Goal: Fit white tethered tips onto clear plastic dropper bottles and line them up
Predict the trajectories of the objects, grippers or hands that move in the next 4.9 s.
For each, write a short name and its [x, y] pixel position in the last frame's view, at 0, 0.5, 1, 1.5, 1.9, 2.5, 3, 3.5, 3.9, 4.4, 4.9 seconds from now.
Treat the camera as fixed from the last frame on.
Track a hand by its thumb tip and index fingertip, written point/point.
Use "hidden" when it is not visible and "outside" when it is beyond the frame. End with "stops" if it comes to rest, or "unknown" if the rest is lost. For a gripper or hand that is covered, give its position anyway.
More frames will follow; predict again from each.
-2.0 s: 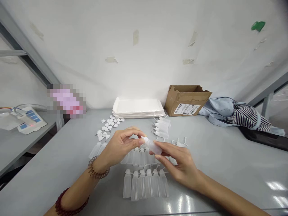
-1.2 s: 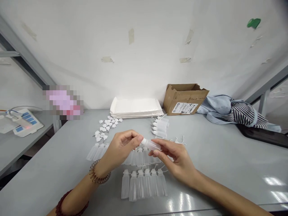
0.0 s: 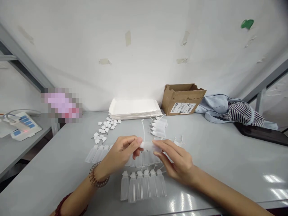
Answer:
clear dropper bottle with white tip: [151, 146] [152, 145] [150, 138] [148, 125] stops
clear dropper bottle: [161, 184] [161, 184] [161, 184] [161, 184] [161, 184] [161, 184] [161, 184] [168, 188] [164, 153] [158, 156] [159, 157]
white needle tip cap: hidden hidden hidden hidden hidden hidden [127, 130] [133, 137] [144, 149] [149, 153] [151, 154]
left hand: [142, 137]/[140, 154] [147, 143]/[146, 152] [141, 135]/[141, 141] [126, 126]/[127, 128] [106, 126]/[109, 127] [116, 128]/[116, 128] [127, 131]/[126, 133] [136, 139]/[132, 139] [148, 154]/[142, 151] [153, 155]/[149, 158] [152, 156]/[153, 156]
right hand: [159, 153]/[153, 143] [159, 147]/[152, 142] [156, 141]/[153, 136] [150, 128]/[152, 128] [153, 126]/[149, 127] [156, 161]/[159, 162] [160, 210]/[168, 182] [175, 207]/[170, 186] [163, 161]/[150, 145] [155, 162]/[147, 153] [153, 162]/[147, 155]

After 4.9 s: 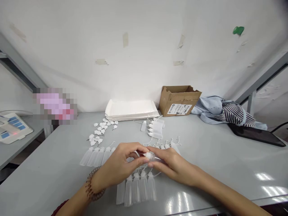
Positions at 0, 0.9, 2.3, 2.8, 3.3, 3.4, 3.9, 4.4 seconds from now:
clear dropper bottle: [155, 158] [153, 159] [164, 162] [173, 123] stops
clear dropper bottle: [176, 149] [176, 149] [176, 149] [176, 149] [176, 149] [176, 149] [178, 147] [160, 150]
white needle tip cap: [148, 155] [148, 156] [158, 161] [164, 138] [169, 121] stops
white needle tip cap: [115, 127] [115, 127] [115, 127] [115, 128] [116, 130] [116, 129] [120, 129] [141, 140]
left hand: [149, 157]/[150, 157] [151, 156]/[152, 161] [149, 161]/[158, 158] [117, 129]/[120, 127] [119, 129]/[120, 129] [119, 129]/[121, 129] [124, 129]/[125, 128] [143, 142]/[145, 137]
right hand: [149, 164]/[144, 157] [149, 162]/[145, 153] [159, 153]/[149, 160] [173, 122]/[170, 117] [177, 151]/[170, 138] [181, 160]/[169, 142] [181, 155]/[172, 143] [162, 163]/[151, 135]

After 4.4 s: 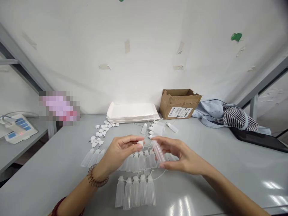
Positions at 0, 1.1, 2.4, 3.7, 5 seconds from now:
clear dropper bottle: [159, 153] [152, 156] [157, 157] [162, 170] [168, 122]
white needle tip cap: [140, 143] [143, 152] [149, 154] [151, 169] [164, 121]
left hand: [143, 145]/[144, 140] [147, 152]/[149, 154] [146, 155]/[152, 155] [150, 170]/[147, 176] [102, 140]/[98, 144]
right hand: [161, 166]/[151, 138] [153, 158]/[143, 152] [155, 151]/[153, 151] [156, 161]/[157, 163] [170, 137]/[172, 141]

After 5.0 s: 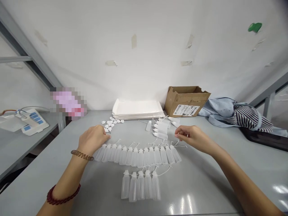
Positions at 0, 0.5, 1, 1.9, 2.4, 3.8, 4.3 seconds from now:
clear dropper bottle: [176, 154] [176, 154] [175, 147] [166, 165] [165, 159] [159, 149] [159, 151]
white needle tip cap: hidden [112, 134] [129, 133] [153, 155] [152, 155] [150, 146] [151, 149]
left hand: [108, 135]/[105, 139] [110, 135]/[109, 140] [131, 136]/[127, 137] [155, 156]/[157, 159] [155, 156]/[156, 160] [149, 141]/[146, 152] [152, 150]/[154, 155]
right hand: [176, 135]/[177, 138] [181, 168]/[170, 147] [178, 159]/[167, 139] [176, 183]/[154, 150] [175, 163]/[156, 152] [160, 152]/[160, 154] [162, 149]/[167, 164]

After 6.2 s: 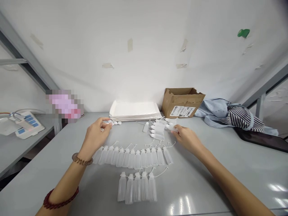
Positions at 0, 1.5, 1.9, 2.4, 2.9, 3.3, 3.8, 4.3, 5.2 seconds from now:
clear dropper bottle: [167, 156] [167, 156] [167, 156] [167, 156] [167, 154] [167, 155] [162, 155] [152, 164] [152, 157]
white needle tip cap: hidden hidden hidden hidden [104, 133] [104, 133] [131, 137] [146, 145] [150, 150]
left hand: [111, 123]/[111, 121] [100, 140]/[100, 139] [100, 140]/[100, 139] [101, 140]/[101, 139] [103, 140]/[102, 140] [105, 139]/[103, 140] [133, 138]/[129, 139] [147, 139]/[146, 146] [151, 147]/[151, 147]
right hand: [174, 131]/[174, 130] [168, 171]/[161, 144] [167, 170]/[162, 147] [167, 169]/[165, 149] [166, 165]/[163, 150] [168, 166]/[160, 150] [162, 166]/[157, 144] [151, 184]/[148, 153] [152, 166]/[151, 153]

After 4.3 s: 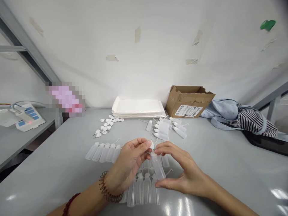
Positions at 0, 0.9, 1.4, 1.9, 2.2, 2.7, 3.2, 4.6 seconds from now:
clear dropper bottle: [158, 167] [158, 160] [160, 155] [162, 153] [161, 154] [164, 157] [165, 166] [163, 162]
white needle tip cap: [152, 146] [156, 152] [156, 148] [156, 148] [154, 148] [155, 150] [156, 155] [156, 157]
left hand: [153, 140]/[151, 147] [157, 149]/[157, 148] [156, 147]/[154, 143] [156, 149]/[155, 146] [156, 148]/[154, 147] [157, 148]/[154, 147] [157, 158]/[159, 147] [157, 157]/[158, 162]
right hand: [156, 189]/[154, 155] [158, 169]/[157, 155] [161, 158]/[168, 152] [165, 166]/[161, 166] [166, 164]/[163, 167] [164, 160]/[169, 159] [165, 159]/[173, 150] [165, 167]/[178, 164]

